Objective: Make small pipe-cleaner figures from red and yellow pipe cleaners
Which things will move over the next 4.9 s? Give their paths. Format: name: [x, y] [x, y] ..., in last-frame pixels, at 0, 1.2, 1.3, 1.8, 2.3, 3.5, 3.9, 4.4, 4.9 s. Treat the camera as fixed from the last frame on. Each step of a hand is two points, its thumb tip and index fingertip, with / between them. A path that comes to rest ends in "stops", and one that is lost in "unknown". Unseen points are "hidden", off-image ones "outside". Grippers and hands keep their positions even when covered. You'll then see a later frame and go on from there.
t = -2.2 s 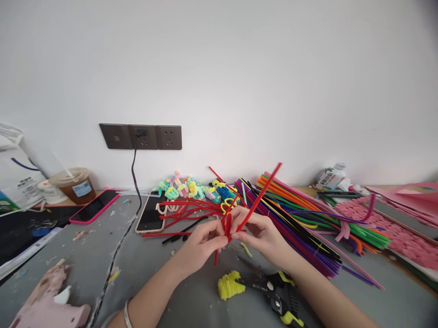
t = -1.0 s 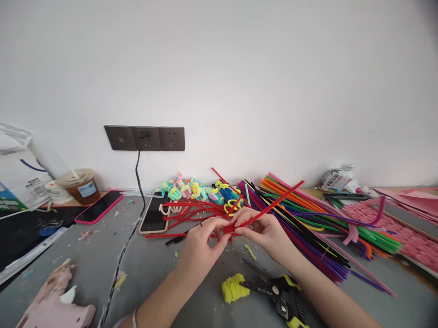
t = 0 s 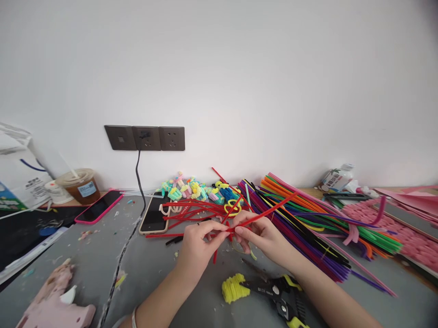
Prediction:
red pipe cleaner folded into a short piece: [242, 225] [245, 228] [245, 228] [244, 225] [243, 226] [244, 242] [243, 241] [244, 231] [246, 234]
left hand: [225, 231]/[228, 233] [233, 236]/[231, 240] [232, 236]/[232, 241] [231, 233]/[230, 236] [232, 230]/[227, 237] [232, 227]/[231, 234] [230, 225]/[230, 232] stops
right hand: [236, 227]/[234, 232] [238, 231]/[237, 238] [238, 231]/[237, 238] [238, 226]/[237, 230] [236, 227]/[236, 233] [240, 239]/[235, 244] [238, 239]/[233, 243] [239, 233]/[237, 236] [239, 236]/[240, 241]

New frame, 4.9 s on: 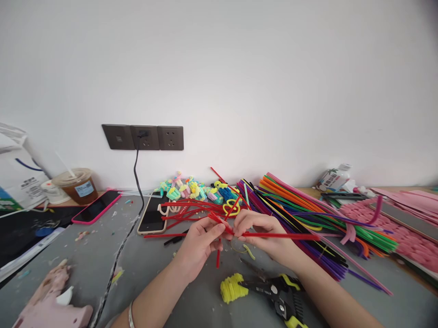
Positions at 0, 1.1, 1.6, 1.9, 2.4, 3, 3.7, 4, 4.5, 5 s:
red pipe cleaner folded into a short piece: [244, 234] [245, 251] [241, 247] [239, 244] [237, 227] [234, 227] [232, 224] [233, 227] [232, 221] [228, 229]
left hand: [227, 223]/[228, 228] [247, 254]/[241, 257] [244, 253]/[247, 262] [242, 247]/[243, 263] [234, 231]/[229, 232] [230, 231]/[228, 233] [228, 230]/[223, 232] [228, 232]/[227, 231] [226, 225]/[223, 220] [235, 230]/[235, 234]
right hand: [238, 236]/[238, 241] [243, 250]/[244, 249] [243, 248]/[247, 243] [241, 238]/[245, 229] [240, 226]/[242, 224] [238, 225]/[242, 224] [238, 221]/[238, 221] [238, 225]/[240, 223] [242, 219]/[244, 225] [236, 238]/[234, 242]

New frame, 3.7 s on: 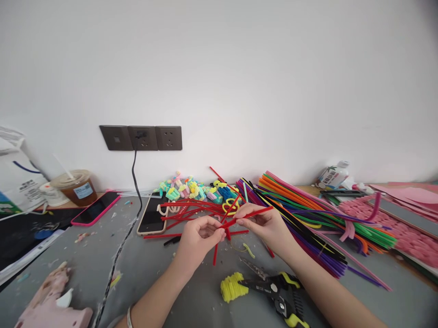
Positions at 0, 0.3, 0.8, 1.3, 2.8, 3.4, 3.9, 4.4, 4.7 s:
red pipe cleaner folded into a short piece: [231, 223] [233, 227] [231, 221] [227, 228] [238, 261] [243, 267] [240, 254] [232, 236] [231, 229]
left hand: [227, 230]/[222, 231] [228, 231]/[226, 230] [225, 225]/[222, 220] [234, 229]/[235, 233] [249, 279]/[246, 275] [255, 286]/[250, 295] [254, 263]/[243, 276] [239, 241]/[233, 253] [233, 232]/[234, 241]
right hand: [237, 220]/[237, 221] [237, 224]/[239, 223] [241, 219]/[243, 224] [235, 237]/[234, 241] [244, 271]/[246, 267] [242, 266]/[243, 263] [238, 246]/[238, 241] [236, 231]/[242, 229] [236, 226]/[240, 224]

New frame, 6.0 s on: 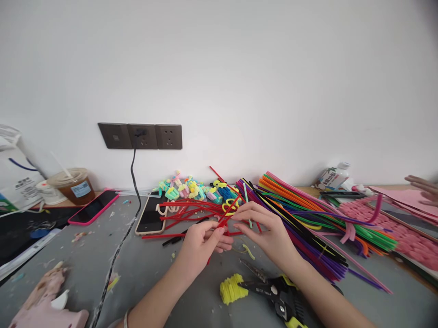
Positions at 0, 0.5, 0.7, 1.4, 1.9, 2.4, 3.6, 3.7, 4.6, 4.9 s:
red pipe cleaner folded into a short piece: [223, 222] [224, 224] [227, 226] [229, 230] [231, 233] [230, 234] [227, 233] [227, 229] [226, 227] [225, 235]
left hand: [228, 225]/[229, 234] [230, 226]/[230, 233] [230, 229]/[234, 236] [234, 233]/[239, 237] [235, 235]/[242, 241] [232, 236]/[241, 246] [230, 236]/[238, 240] [228, 234]/[235, 236] [225, 234]/[229, 232] [222, 241]/[232, 235]
right hand: [235, 223]/[232, 221] [233, 227]/[228, 221] [234, 227]/[231, 223] [234, 229]/[231, 225] [236, 233]/[234, 231] [235, 230]/[235, 226] [233, 229]/[235, 232] [235, 225]/[237, 229] [236, 220]/[236, 223] [241, 211]/[242, 215]

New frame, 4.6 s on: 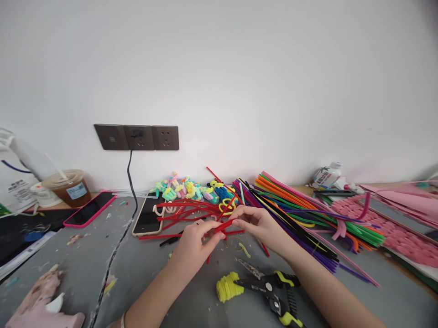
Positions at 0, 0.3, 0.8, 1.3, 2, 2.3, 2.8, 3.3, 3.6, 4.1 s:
red pipe cleaner folded into a short piece: [222, 227] [222, 235] [223, 231] [221, 251] [223, 254] [221, 251] [221, 247] [221, 248] [221, 251] [221, 251]
long red pipe cleaner: [178, 235] [178, 235] [178, 235] [218, 235] [179, 236] [179, 236] [173, 241] [173, 242] [174, 242] [209, 222]
left hand: [221, 233]/[226, 231] [219, 241]/[229, 234] [219, 234]/[225, 239] [212, 225]/[211, 247] [214, 253]/[224, 247] [218, 254]/[221, 246] [217, 254]/[217, 236] [219, 257]/[216, 246] [219, 253]/[219, 242] [197, 227]/[202, 226]
right hand: [232, 219]/[232, 223] [237, 211]/[238, 214] [235, 215]/[239, 215] [228, 237]/[237, 238] [233, 229]/[240, 232] [233, 221]/[237, 223] [229, 239]/[233, 240] [236, 236]/[228, 238] [240, 231]/[232, 233] [244, 216]/[232, 217]

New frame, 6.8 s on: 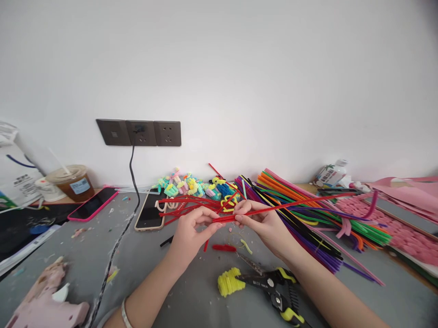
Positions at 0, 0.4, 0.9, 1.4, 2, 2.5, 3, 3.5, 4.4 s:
long red pipe cleaner: [281, 207] [286, 214] [285, 217] [285, 222] [285, 216] [251, 213] [272, 202] [279, 226] [235, 222]
left hand: [221, 224]/[217, 222] [219, 218]/[216, 222] [223, 223]/[218, 221] [228, 226]/[226, 225] [230, 225]/[224, 229] [238, 242]/[233, 247] [215, 219]/[214, 213] [225, 225]/[223, 230] [239, 262]/[234, 261]
right hand: [236, 215]/[240, 219] [235, 217]/[239, 221] [232, 224]/[237, 227] [231, 230]/[236, 233] [234, 233]/[237, 232] [243, 247]/[244, 250] [237, 212]/[240, 215] [229, 230]/[231, 231] [236, 220]/[240, 222]

